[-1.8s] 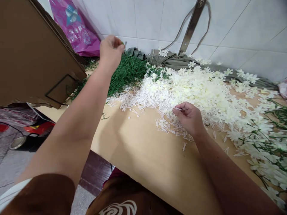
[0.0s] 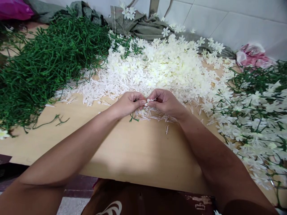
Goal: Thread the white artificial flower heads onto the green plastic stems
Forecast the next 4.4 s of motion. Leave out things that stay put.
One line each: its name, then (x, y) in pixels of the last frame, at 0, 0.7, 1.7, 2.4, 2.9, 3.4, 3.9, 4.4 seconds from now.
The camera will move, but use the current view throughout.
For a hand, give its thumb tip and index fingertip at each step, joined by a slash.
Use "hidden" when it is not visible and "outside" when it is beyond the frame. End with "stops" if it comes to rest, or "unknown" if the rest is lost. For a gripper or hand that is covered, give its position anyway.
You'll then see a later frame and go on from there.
green forked plastic stem: (133, 115) (134, 113) (134, 111) (136, 109) (131, 112) (134, 113) (135, 113) (136, 115)
white artificial flower head: (147, 103) (148, 99) (148, 97) (149, 95) (149, 94) (148, 95) (148, 95) (148, 98)
left hand: (149, 104)/(143, 106) (150, 100)/(145, 103) (147, 98)/(145, 96) (144, 99)/(143, 98) (145, 94)/(145, 99) (145, 94)/(141, 103) (145, 97)/(140, 105) (144, 100)/(141, 107)
right hand: (145, 106)/(151, 102) (143, 100)/(151, 99) (146, 97)/(151, 95) (140, 100)/(150, 98) (146, 94)/(152, 99) (146, 97)/(154, 101) (145, 98)/(152, 102) (143, 102)/(152, 104)

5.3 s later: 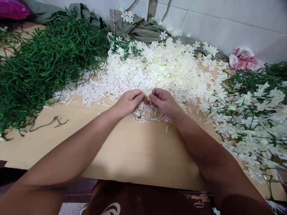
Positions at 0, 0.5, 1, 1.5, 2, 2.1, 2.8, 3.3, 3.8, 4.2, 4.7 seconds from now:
green forked plastic stem: (139, 110) (136, 100) (138, 107) stops
left hand: (146, 95)/(144, 102) (134, 79)/(136, 83) (141, 95)/(144, 99) (144, 97)/(143, 103) (149, 101)/(144, 103) (148, 100)/(144, 102) (150, 99)/(142, 100) (148, 99)/(142, 101) (150, 95)/(139, 104) (152, 95)/(138, 105) (152, 96)/(139, 105)
right hand: (148, 96)/(152, 100) (147, 95)/(153, 100) (148, 94)/(154, 97) (149, 97)/(154, 101) (147, 98)/(154, 103) (147, 98)/(154, 103) (145, 98)/(152, 99) (144, 96)/(152, 106) (148, 95)/(159, 103) (149, 96)/(160, 104) (144, 99)/(149, 107)

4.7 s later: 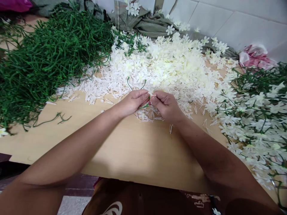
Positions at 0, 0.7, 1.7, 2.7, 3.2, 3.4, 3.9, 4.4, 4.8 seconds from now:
green forked plastic stem: (144, 106) (146, 107) (154, 91) (128, 104) (136, 104) (132, 101) (130, 111) stops
white artificial flower head: (151, 96) (149, 96) hidden (126, 121) (127, 121) (130, 117) (137, 124) (136, 127) (136, 128)
white artificial flower head: hidden hidden hidden hidden (157, 93) (153, 92) (149, 93) (149, 96) (150, 96)
left hand: (158, 94)/(143, 104) (155, 98)/(145, 105) (153, 95)/(153, 93) (138, 97)/(140, 96) (143, 103)/(143, 102) (142, 95)/(139, 95) (146, 96)/(142, 97) (148, 97)/(145, 96) (148, 99)/(145, 97)
right hand: (149, 97)/(154, 106) (145, 100)/(155, 106) (161, 84)/(161, 97) (144, 112)/(141, 113) (161, 92)/(160, 93) (158, 91)/(159, 91) (152, 97)/(154, 99) stops

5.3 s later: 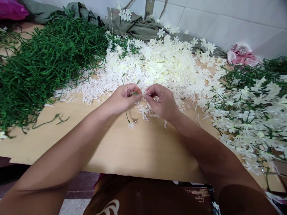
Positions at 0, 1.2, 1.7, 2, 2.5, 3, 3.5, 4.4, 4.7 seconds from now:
green forked plastic stem: (126, 112) (128, 111) (132, 111) (135, 110) (134, 110) (134, 111) (135, 114) (128, 113) (124, 115)
white artificial flower head: (131, 125) (132, 125) (140, 125) (145, 123) (141, 125) (141, 122) (141, 123) (133, 125) (125, 126)
left hand: (143, 96)/(141, 96) (143, 97)/(141, 97) (147, 93)/(139, 103) (148, 93)/(139, 104) (149, 93)/(137, 104) (150, 95)/(137, 104) (149, 98)/(139, 105) (145, 94)/(139, 101) (146, 96)/(139, 104)
right hand: (145, 96)/(148, 97) (141, 95)/(144, 99) (144, 93)/(150, 99) (145, 92)/(151, 99) (143, 94)/(150, 100) (144, 97)/(149, 101) (138, 101)/(148, 103) (139, 101)/(145, 96) (143, 98)/(149, 101)

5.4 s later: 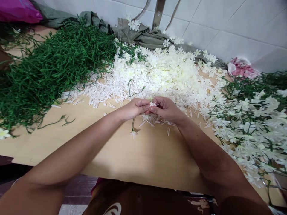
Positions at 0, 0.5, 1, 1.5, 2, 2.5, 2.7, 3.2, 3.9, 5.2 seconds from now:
green forked plastic stem: (134, 120) (162, 96) hidden hidden hidden hidden hidden hidden hidden hidden
green forked plastic stem: (135, 94) (135, 94) (135, 94) (131, 82) (129, 87) (151, 100) stops
white artificial flower head: (134, 134) (156, 126) hidden hidden hidden hidden hidden hidden hidden hidden
white artificial flower head: hidden hidden hidden hidden hidden hidden hidden (145, 87) (147, 94) (147, 94)
left hand: (156, 108)/(147, 113) (150, 94)/(152, 100) (138, 96)/(140, 95) (129, 87)/(131, 83) (128, 86)/(132, 74) (132, 83)/(135, 83) (139, 85)/(141, 85) (143, 84)/(143, 84) (152, 96)/(147, 92) (152, 94)/(145, 92)
right hand: (146, 111)/(156, 110) (175, 98)/(182, 100) unknown

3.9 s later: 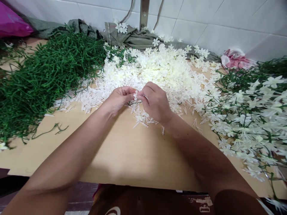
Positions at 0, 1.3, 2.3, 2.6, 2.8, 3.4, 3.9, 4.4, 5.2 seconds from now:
green forked plastic stem: (134, 103) (134, 103) (134, 103) (134, 103) (134, 103) (134, 103) (140, 100) (135, 86) (131, 106)
white artificial flower head: (136, 95) (136, 95) (140, 91) (140, 92) (139, 92) (141, 93) (146, 94) (146, 89) (144, 91)
left hand: (141, 96)/(136, 94) (141, 95)/(135, 93) (148, 94)/(141, 89) (145, 92)/(139, 89) (142, 91)/(136, 89) (140, 91)/(137, 89) (142, 101)/(141, 99) (133, 89)/(136, 92) (142, 83)/(136, 97)
right hand: (140, 93)/(141, 98) (139, 92)/(141, 97) (140, 89)/(145, 91) (138, 89)/(144, 92) (138, 89)/(143, 93) (137, 97)/(140, 93) (144, 87)/(150, 90) (145, 87)/(149, 88) (143, 89)/(147, 92)

